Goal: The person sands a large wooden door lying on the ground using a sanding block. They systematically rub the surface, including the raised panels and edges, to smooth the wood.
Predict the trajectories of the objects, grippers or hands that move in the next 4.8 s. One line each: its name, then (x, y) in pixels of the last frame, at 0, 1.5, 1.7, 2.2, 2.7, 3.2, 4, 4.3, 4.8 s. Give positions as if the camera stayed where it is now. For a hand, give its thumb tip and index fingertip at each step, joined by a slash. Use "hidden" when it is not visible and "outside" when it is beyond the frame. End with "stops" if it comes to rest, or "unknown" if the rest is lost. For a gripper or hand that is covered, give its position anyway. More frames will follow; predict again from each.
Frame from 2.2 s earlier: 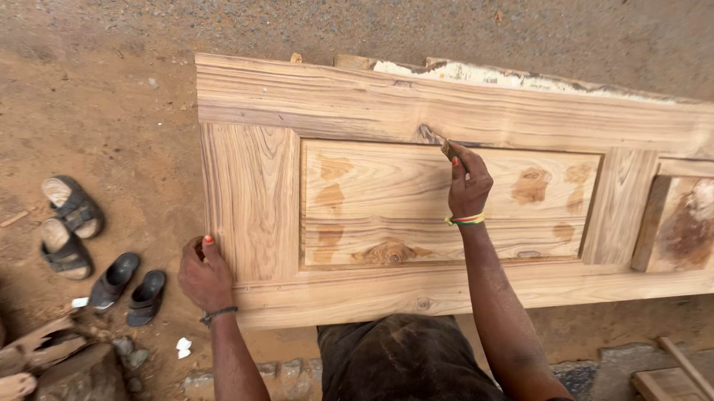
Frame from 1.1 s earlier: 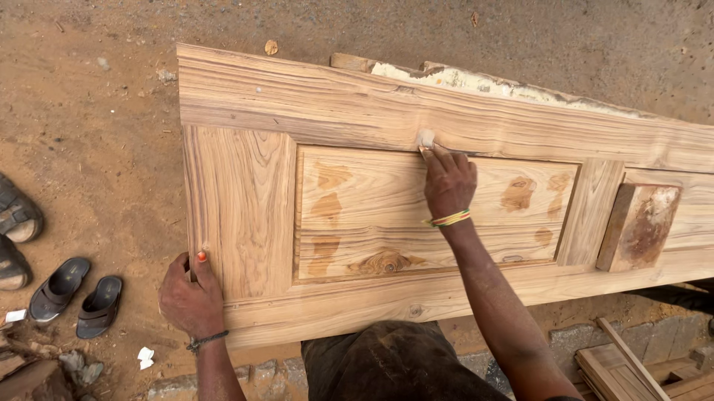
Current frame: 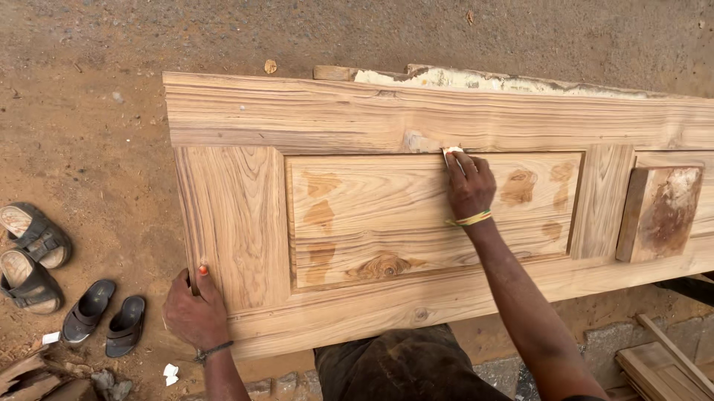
small flat metal scraper: (452, 153) (435, 153) (458, 146) (425, 131) (401, 150) (479, 158) (411, 161) (396, 152) (419, 141)
left hand: (202, 264)/(189, 273) (169, 243)/(163, 243) (170, 245)/(168, 245) (194, 243)/(185, 254) (194, 252)/(187, 258) (191, 250)/(178, 258) (194, 267)/(184, 273) (194, 267)/(180, 274) (194, 268)/(180, 278)
right hand: (451, 164)/(448, 152) (448, 163)/(436, 157) (473, 155)/(461, 154) (428, 134)/(423, 130) (405, 150)/(396, 151) (481, 158)/(473, 153) (419, 153)/(416, 150) (401, 155)/(398, 156) (428, 144)/(416, 137)

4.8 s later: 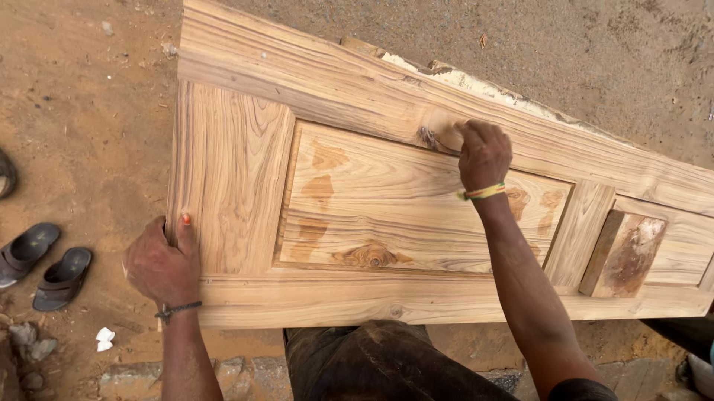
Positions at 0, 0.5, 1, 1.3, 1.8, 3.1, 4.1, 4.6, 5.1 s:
small flat metal scraper: (460, 130) (474, 137) (432, 125) (482, 156) (410, 112) (601, 288) (608, 249) (602, 231) (624, 264)
left hand: (188, 216)/(167, 225) (186, 201)/(165, 211) (170, 211)/(161, 222) (172, 210)/(162, 220) (187, 205)/(176, 211) unknown
right hand: (467, 136)/(458, 125) (481, 139)/(467, 135) (450, 133)/(433, 133) (493, 159)/(479, 161) (418, 107)/(410, 112) (603, 290)/(601, 286) (608, 258)/(609, 250) (605, 241)/(603, 236) (622, 257)/(619, 248)

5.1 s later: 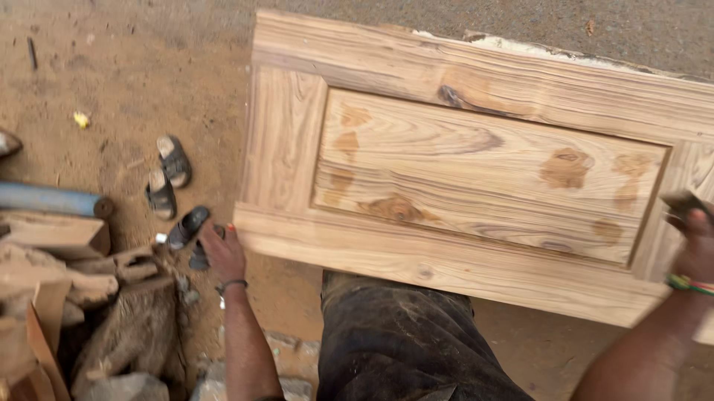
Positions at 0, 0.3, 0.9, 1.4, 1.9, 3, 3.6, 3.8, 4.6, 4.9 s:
small flat metal scraper: (683, 207) (505, 165) (451, 153) (362, 132) (309, 99) (338, 103) (349, 110) (356, 101) (406, 95) (420, 100)
left hand: (234, 224)/(216, 219) (240, 244)/(250, 247) (244, 253)/(261, 259) (272, 255)/(288, 249) (285, 252)/(294, 246) (279, 246)/(290, 239) (270, 245)/(277, 237) (269, 243)/(275, 236) (265, 235)/(271, 228) (262, 237)/(266, 228)
right hand: (674, 195)/(676, 186) (514, 167)/(514, 159) (455, 160)/(459, 149) (370, 137)/(366, 125) (314, 109)/(305, 95) (339, 106)/(334, 102) (357, 110)/(351, 104) (359, 113)/(352, 103) (407, 105)/(401, 98) (425, 106)/(418, 100)

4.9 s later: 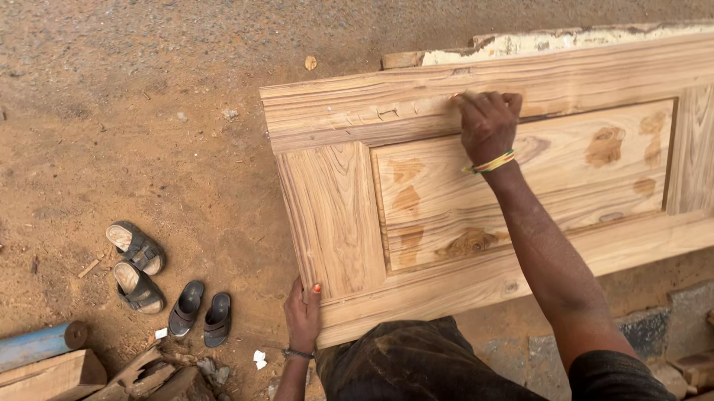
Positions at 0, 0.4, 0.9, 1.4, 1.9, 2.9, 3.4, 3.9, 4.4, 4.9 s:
small flat metal scraper: (457, 101) (464, 127) (324, 117) (408, 99) (524, 72) (515, 72) (439, 47) (431, 49) (447, 61) (488, 77)
left hand: (317, 282)/(310, 269) (329, 283)/(318, 270) (335, 283)/(321, 279) (341, 276)/(329, 274) (349, 268)/(339, 267) (356, 261)/(351, 260) (368, 268)/(352, 266) (364, 267)/(345, 261) (359, 266)/(344, 263) (358, 269)/(341, 265)
right hand: (465, 106)/(455, 102) (472, 120)/(463, 116) (337, 113)/(327, 117) (430, 107)/(417, 111) (542, 73)/(529, 81) (533, 72)/(524, 60) (442, 57)/(436, 42) (447, 61)/(436, 45) (462, 65)/(448, 55) (504, 73)/(495, 66)

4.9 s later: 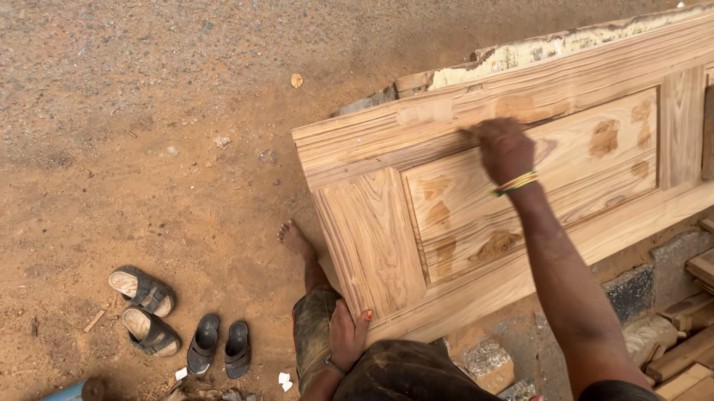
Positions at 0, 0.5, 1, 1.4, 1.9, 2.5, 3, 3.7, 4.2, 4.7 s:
small flat metal scraper: (469, 134) (451, 92) (450, 117) (458, 117) (409, 141) (501, 122) (398, 145) (450, 186) (453, 198) (496, 144)
left hand: (368, 310)/(350, 304) (380, 311)/(360, 306) (381, 312)/(358, 302) (382, 317)/(358, 309) (384, 316)/(361, 304) (387, 318)/(362, 305) (387, 319)/(364, 306) (379, 313)/(357, 293) (324, 279)/(300, 253) (301, 229)/(282, 213)
right hand: (483, 129)/(475, 123) (452, 93)/(450, 90) (454, 122)/(449, 113) (466, 114)/(463, 109) (414, 145)/(409, 133) (509, 118)/(506, 113) (403, 146)/(401, 139) (457, 187)/(454, 179) (465, 202)/(462, 191) (495, 148)/(497, 139)

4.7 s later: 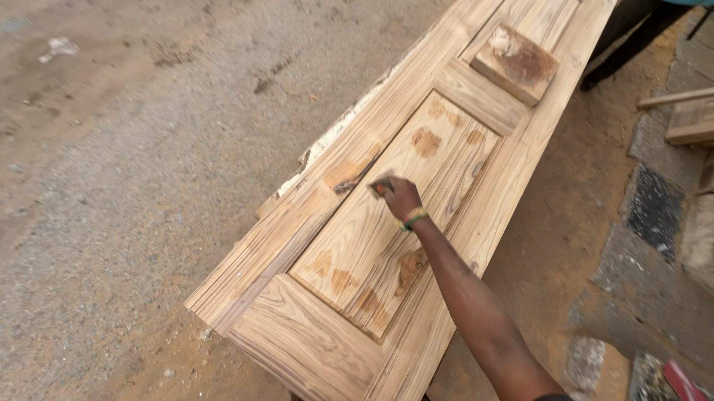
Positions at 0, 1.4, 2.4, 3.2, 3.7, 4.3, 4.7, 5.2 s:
small flat metal scraper: (380, 186) (314, 256) (313, 281) (321, 287) (294, 285) (314, 249) (315, 320) (328, 287)
left hand: (329, 361)/(309, 364) outside outside outside outside outside outside outside
right hand: (382, 189)/(378, 183) (314, 253)/(312, 254) (316, 279)/(311, 274) (326, 278)/(319, 275) (297, 283)/(299, 286) (312, 248)/(309, 247) (318, 313)/(312, 313) (337, 286)/(329, 281)

